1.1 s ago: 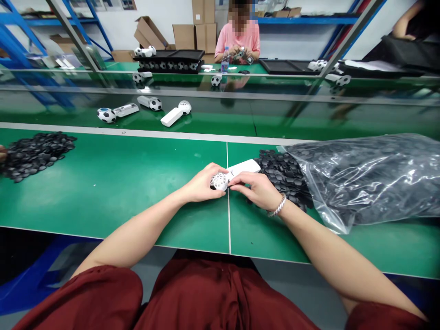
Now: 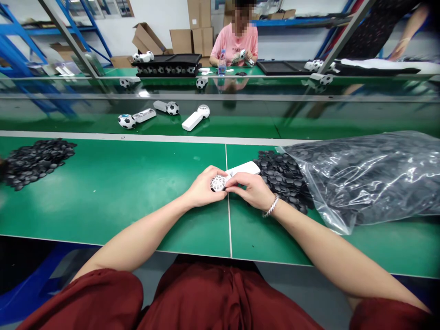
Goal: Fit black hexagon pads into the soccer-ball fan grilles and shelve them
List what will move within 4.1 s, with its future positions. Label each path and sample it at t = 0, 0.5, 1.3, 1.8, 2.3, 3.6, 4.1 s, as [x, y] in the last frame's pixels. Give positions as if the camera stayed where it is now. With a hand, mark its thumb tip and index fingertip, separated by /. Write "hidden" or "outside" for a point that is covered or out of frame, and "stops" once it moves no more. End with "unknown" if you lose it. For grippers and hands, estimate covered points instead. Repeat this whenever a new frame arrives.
white soccer-ball handheld fan: [233, 175] [234, 175] [275, 114] stops
white soccer-ball handheld fan: [196, 117] [196, 117] [228, 112] [219, 136] [222, 180] stops
left hand: [225, 192]/[228, 178] [225, 193]/[228, 179] [231, 123]/[223, 114] [212, 151]/[209, 135] [215, 196]/[216, 165] [225, 189]/[226, 167] [227, 189]/[225, 168]
right hand: [227, 189]/[227, 189] [226, 188]/[229, 189] [262, 174]/[260, 173] [257, 173]/[255, 177] [249, 173]/[249, 175] [234, 188]/[234, 188] [231, 186]/[233, 179]

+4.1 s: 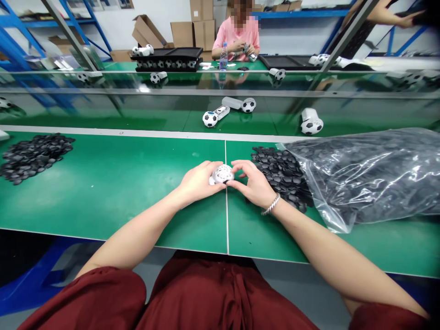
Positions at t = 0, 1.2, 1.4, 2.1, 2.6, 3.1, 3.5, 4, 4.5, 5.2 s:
white soccer-ball handheld fan: [220, 175] [212, 174] [212, 174] [207, 173] [211, 173] [210, 173] [212, 170] [213, 170] [212, 169] [216, 168]
black hexagon pad: [226, 182] [217, 183] [218, 182] [217, 182] [217, 183] [217, 183] [215, 181] [215, 181] [213, 177] hidden
black hexagon pad: hidden hidden hidden [231, 179] [238, 171] [234, 176] [228, 186] [227, 184] [226, 182] hidden
left hand: [225, 185]/[223, 164] [207, 177]/[229, 166] [217, 185]/[231, 168] [229, 178]/[227, 181] [229, 192]/[227, 167] [226, 193]/[225, 168] [230, 194]/[229, 167] [229, 191]/[229, 169] [227, 186]/[227, 168] [228, 192]/[230, 169]
right hand: [229, 182]/[231, 175] [248, 175]/[246, 176] [240, 176]/[239, 176] [232, 184]/[232, 179] [238, 174]/[238, 173] [237, 178]/[236, 178] [230, 187]/[230, 189] [229, 187]/[233, 173] [228, 184]/[232, 172] [241, 173]/[239, 173]

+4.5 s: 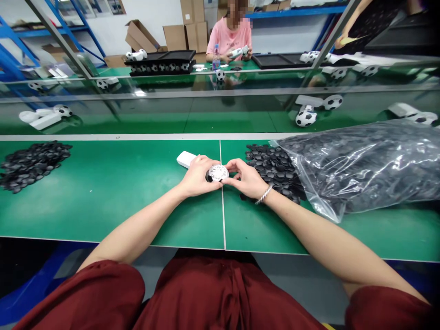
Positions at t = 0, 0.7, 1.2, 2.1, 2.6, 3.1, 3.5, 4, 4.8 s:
white soccer-ball handheld fan: [206, 169] [209, 168] [212, 168] [213, 166] [213, 165] [213, 165] [214, 164] [215, 164] [223, 168]
left hand: [222, 184]/[221, 167] [223, 190]/[224, 168] [218, 191]/[227, 172] [216, 192]/[220, 169] [221, 192]/[220, 169] [220, 189]/[221, 169] [220, 189]/[222, 169] [223, 191]/[220, 167] [214, 188]/[219, 169]
right hand: [222, 182]/[226, 170] [236, 171]/[233, 172] [235, 172]/[235, 172] [229, 177]/[229, 178] [222, 183]/[223, 184] [220, 183]/[224, 183] [222, 183]/[228, 182] [243, 186]/[243, 185] [228, 178]/[226, 179]

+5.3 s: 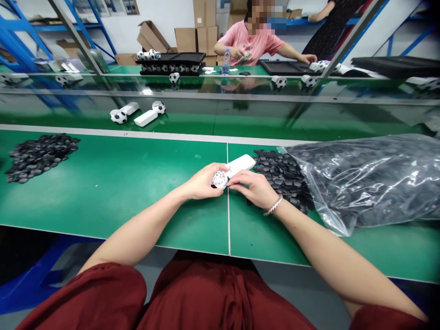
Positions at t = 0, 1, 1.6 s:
white soccer-ball handheld fan: [232, 171] [234, 172] [239, 129]
left hand: [221, 191]/[229, 171] [225, 188]/[230, 170] [236, 139]/[230, 125]
right hand: [231, 186]/[228, 187] [228, 184]/[228, 184] [231, 179]/[233, 178]

